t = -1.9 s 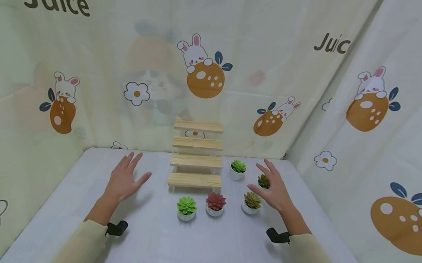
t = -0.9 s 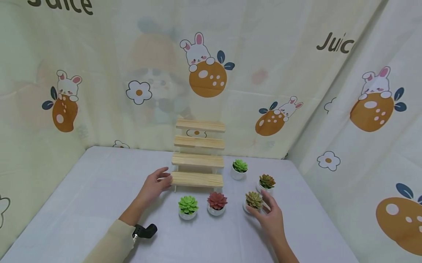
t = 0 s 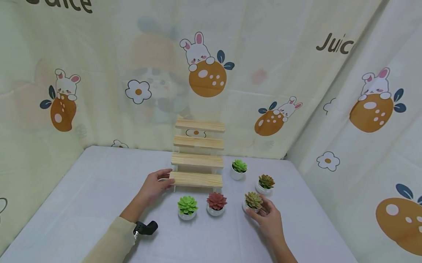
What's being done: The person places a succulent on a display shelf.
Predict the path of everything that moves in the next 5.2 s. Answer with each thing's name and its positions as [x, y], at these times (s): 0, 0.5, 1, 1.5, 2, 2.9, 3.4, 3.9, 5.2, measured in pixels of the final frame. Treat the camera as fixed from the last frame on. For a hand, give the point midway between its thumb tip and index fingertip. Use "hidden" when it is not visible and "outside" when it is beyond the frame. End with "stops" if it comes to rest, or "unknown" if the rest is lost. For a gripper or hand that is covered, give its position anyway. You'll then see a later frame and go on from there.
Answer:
olive-green succulent in white pot: [253, 202] [252, 202] [249, 198] [243, 186] [234, 173] [211, 145] [201, 131] [194, 119] [192, 115]
right hand: [258, 199] [257, 200] [255, 196] [247, 185] [238, 174] [217, 147] [208, 132] [200, 122] [198, 118]

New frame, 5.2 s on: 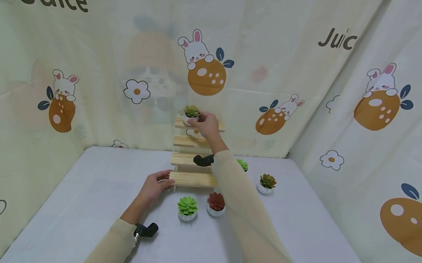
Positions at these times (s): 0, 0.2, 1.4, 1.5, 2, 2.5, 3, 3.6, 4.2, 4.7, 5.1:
orange-tipped succulent in white pot: [266, 183] [266, 183] [266, 183] [266, 183] [266, 183] [266, 183] [266, 183] [266, 183] [266, 183] [263, 184] [257, 181]
right hand: [198, 118] [201, 119] [244, 162] [246, 168] [256, 189] [272, 192] [275, 186] [272, 184] [271, 183] [269, 184] [262, 180]

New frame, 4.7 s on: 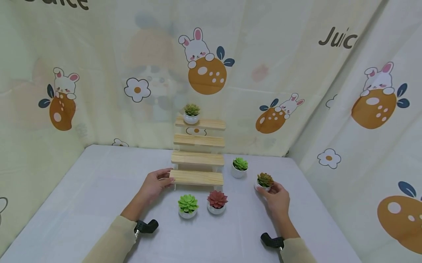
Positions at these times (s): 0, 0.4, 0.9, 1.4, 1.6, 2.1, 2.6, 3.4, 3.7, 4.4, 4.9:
orange-tipped succulent in white pot: [264, 183] [257, 179] [249, 169] [238, 155] [234, 150] [227, 138] [219, 127] [214, 117] stops
right hand: [269, 182] [262, 179] [254, 170] [242, 157] [239, 151] [232, 140] [225, 129] [220, 120] stops

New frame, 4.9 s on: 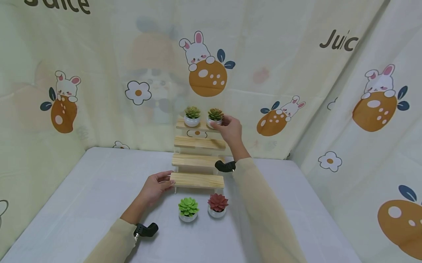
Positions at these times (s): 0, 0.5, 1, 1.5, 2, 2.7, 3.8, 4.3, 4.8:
green succulent in tall white pot: [239, 172] [239, 172] [239, 172] [239, 172] [242, 170] [241, 169] [242, 171] [240, 169] [235, 163]
right hand: [222, 120] [230, 128] [243, 145] [248, 160] [248, 166] [245, 168] [247, 168] [245, 166] [240, 161]

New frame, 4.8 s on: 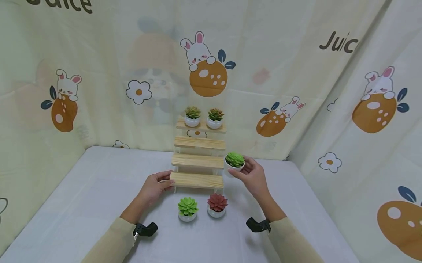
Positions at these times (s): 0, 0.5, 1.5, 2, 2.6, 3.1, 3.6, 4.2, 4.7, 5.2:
green succulent in tall white pot: [234, 163] [223, 156] [205, 140] [196, 136] [190, 134] stops
right hand: [240, 162] [229, 154] [212, 138] [204, 135] [198, 134] [198, 134] [202, 135] [215, 150] [221, 174] [225, 189]

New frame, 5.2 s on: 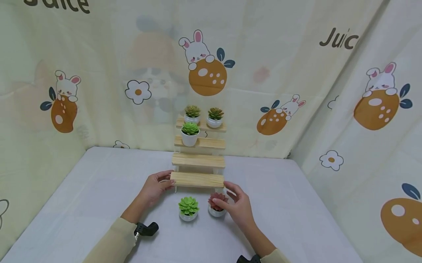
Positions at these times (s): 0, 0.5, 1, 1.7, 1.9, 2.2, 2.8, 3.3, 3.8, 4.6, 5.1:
red succulent in white pot: [217, 205] [217, 205] [218, 204] [217, 205] [217, 205] [216, 203] [214, 188] [213, 172] [213, 154] [215, 139] [214, 138]
right hand: [225, 189] [226, 198] [224, 201] [222, 203] [222, 203] [221, 201] [220, 187] [219, 172] [219, 154] [220, 140] [219, 137]

